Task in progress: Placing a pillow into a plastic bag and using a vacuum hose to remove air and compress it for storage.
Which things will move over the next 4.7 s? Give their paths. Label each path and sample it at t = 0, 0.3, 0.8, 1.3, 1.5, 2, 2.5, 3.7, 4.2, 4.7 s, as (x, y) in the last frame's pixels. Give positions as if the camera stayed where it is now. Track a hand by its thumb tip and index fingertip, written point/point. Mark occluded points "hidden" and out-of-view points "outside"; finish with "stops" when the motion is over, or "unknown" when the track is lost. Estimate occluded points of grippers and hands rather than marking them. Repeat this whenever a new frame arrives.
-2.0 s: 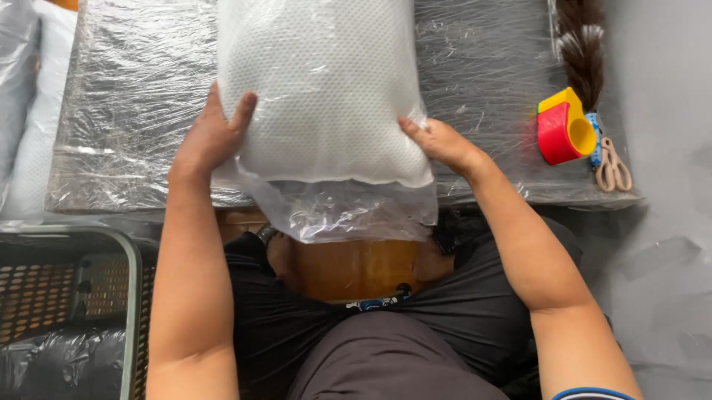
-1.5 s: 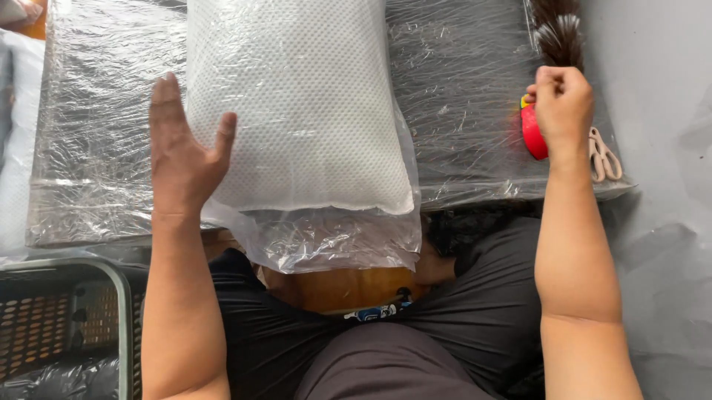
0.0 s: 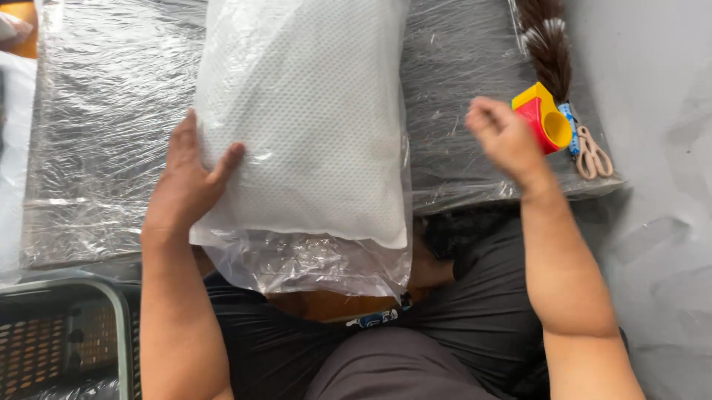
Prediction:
white pillow in clear plastic bag: (303, 111) (312, 106) (298, 104) (291, 111) (301, 113) (295, 101) (300, 102) (276, 117) (286, 108) (300, 89)
brown feather duster with blue handle: (547, 47) (547, 47) (565, 42) outside (378, 11) outside (337, 3) (204, 40) outside (292, 122)
left hand: (242, 146)/(190, 112) (231, 164)/(193, 150) (200, 217)/(182, 183) (215, 161)/(175, 128) (254, 159)/(195, 124) (228, 149)/(191, 130) (184, 127)/(188, 128) (98, 119)/(122, 118) (198, 132)/(173, 123) (206, 136)/(198, 129)
right hand: (472, 119)/(474, 104) (617, 141)/(617, 134) (608, 127)/(622, 126) (592, 68)/(606, 64) (454, 86)/(466, 53) (470, 72)/(471, 65) (430, 94)/(434, 69) (379, 101)/(379, 69) (446, 90)/(455, 72) (427, 115)/(440, 116)

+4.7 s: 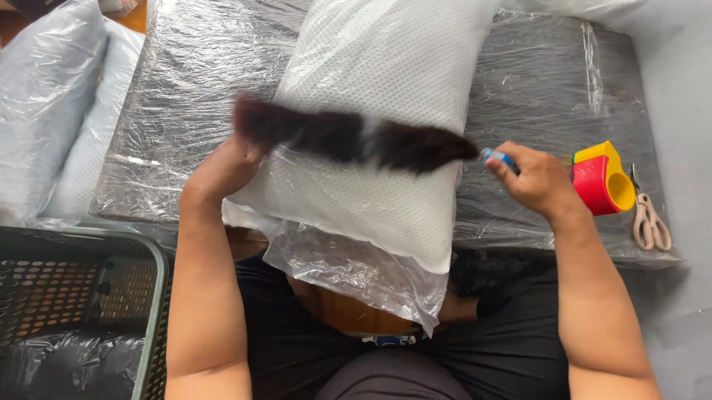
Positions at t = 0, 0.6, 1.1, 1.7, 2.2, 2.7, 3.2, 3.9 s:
white pillow in clear plastic bag: (373, 111) (374, 124) (369, 149) (341, 130) (345, 132) (338, 137) (324, 150) (324, 150)
brown feather duster with blue handle: (384, 142) (494, 58) (620, 11) (328, 207) (442, 43) (355, 57) (397, 48) (275, 12)
left hand: (277, 137)/(265, 128) (299, 125)/(273, 107) (313, 138)/(302, 121) (253, 130)/(250, 128) (217, 154)/(213, 119) (249, 164)/(234, 130) (84, 114)/(144, 107) (142, 112)/(190, 113)
right hand: (493, 159)/(501, 163) (469, 130)/(460, 153) (543, 104)/(510, 127) (456, 177)/(444, 158) (501, 124)/(509, 99) (470, 119)/(469, 94) (484, 129)/(491, 98) (414, 20)/(414, 3)

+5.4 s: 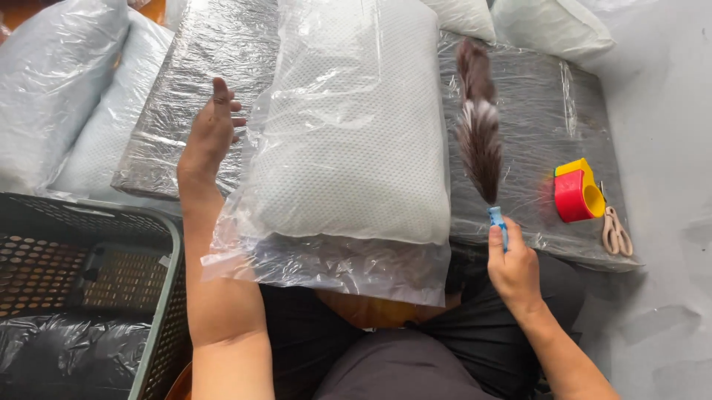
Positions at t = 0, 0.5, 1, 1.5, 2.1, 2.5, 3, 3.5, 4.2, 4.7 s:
white pillow in clear plastic bag: (354, 124) (353, 128) (364, 136) (355, 132) (470, 111) (351, 130) (353, 128) (355, 128) (344, 130) (344, 130)
brown feather duster with blue handle: (479, 131) (461, 91) (405, 32) (453, 47) (622, 9) (332, 33) (433, 17) (428, 48) (413, 94) (360, 263)
left hand: (214, 73)/(233, 95) (269, 99)/(251, 109) (221, 79)/(237, 97) (285, 105)/(266, 112) (346, 124)/(341, 113) (244, 93)/(260, 93) (254, 127)/(239, 109) (255, 146)/(246, 137) (206, 102)/(219, 119) (205, 104)/(214, 121)
right hand: (489, 233)/(488, 224) (483, 147)/(472, 149) (488, 87)/(492, 75) (448, 127)/(443, 144) (569, 17)/(569, 33) (424, 123)/(425, 119) (491, 88)/(506, 83) (497, 114)/(500, 114) (481, 183)/(487, 169) (468, 274)/(467, 258)

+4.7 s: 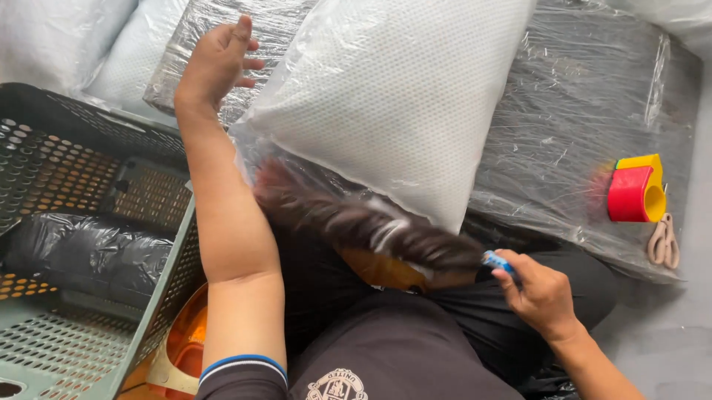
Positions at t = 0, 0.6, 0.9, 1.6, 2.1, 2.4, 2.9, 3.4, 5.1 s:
white pillow in clear plastic bag: (395, 83) (413, 72) (401, 75) (402, 68) (403, 78) (404, 84) (399, 114) (396, 111) (469, 132)
brown feather duster with blue handle: (384, 231) (396, 171) outside outside (591, 51) (536, 42) (391, 78) (509, 95) hidden
left hand: (249, 23)/(255, 45) (292, 42)/(287, 54) (303, 54)/(292, 56) (308, 61)/(297, 54) (334, 47)/(304, 44) (348, 49)/(311, 54) (326, 61)/(305, 48) (373, 266)/(383, 216) (275, 42)/(256, 51)
right hand: (497, 268)/(500, 251) (517, 233)/(524, 212) (620, 47)/(642, 59) outside/(600, 1) (544, 151)/(532, 168) (483, 139)/(471, 150) (415, 208)/(413, 217) (505, 217)/(504, 222) unknown

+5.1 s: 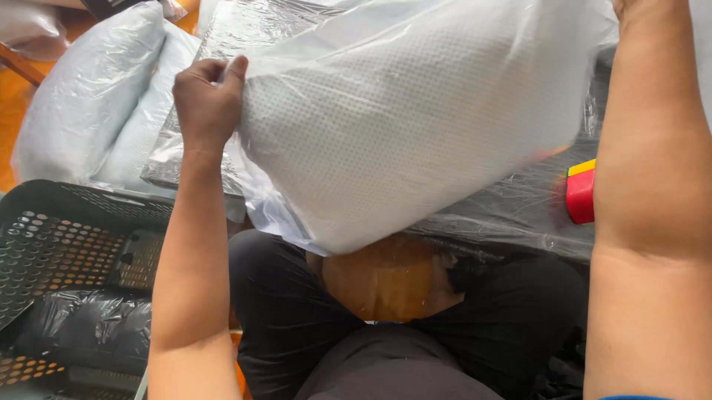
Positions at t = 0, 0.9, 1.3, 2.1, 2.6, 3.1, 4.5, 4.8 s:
white pillow in clear plastic bag: (406, 122) (379, 109) (362, 99) (374, 106) (376, 110) (396, 112) (401, 126) (390, 103)
brown feather duster with blue handle: hidden (424, 54) (327, 99) (236, 175) (567, 95) (661, 144) (618, 149) (618, 149)
left hand: (245, 69)/(233, 79) (276, 167)/(244, 156) (233, 173)/(236, 177) (239, 179)/(238, 175) (239, 170)/(243, 168) (275, 170)/(282, 172) (287, 108)/(282, 121) (310, 75)/(297, 87)

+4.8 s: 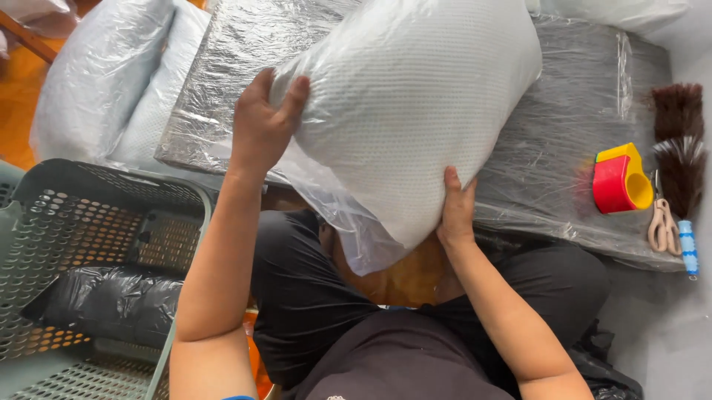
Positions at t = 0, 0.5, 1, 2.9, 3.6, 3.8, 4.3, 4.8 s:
white pillow in clear plastic bag: (406, 106) (375, 49) (373, 61) (359, 61) (357, 78) (361, 72) (364, 77) (372, 80)
brown feather duster with blue handle: (680, 161) (680, 161) (680, 161) hidden (470, 88) (366, 195) (399, 103) (538, 29)
left hand: (312, 83)/(299, 94) (445, 122)/(451, 102) (423, 214)/(404, 203) (395, 217)/(398, 210) (391, 218)/(401, 212) (387, 222)/(399, 218) (388, 220)/(399, 225) (390, 235)/(396, 249)
right hand: (451, 161)/(465, 153) (466, 111)/(420, 111) (432, 139)/(439, 138) unknown

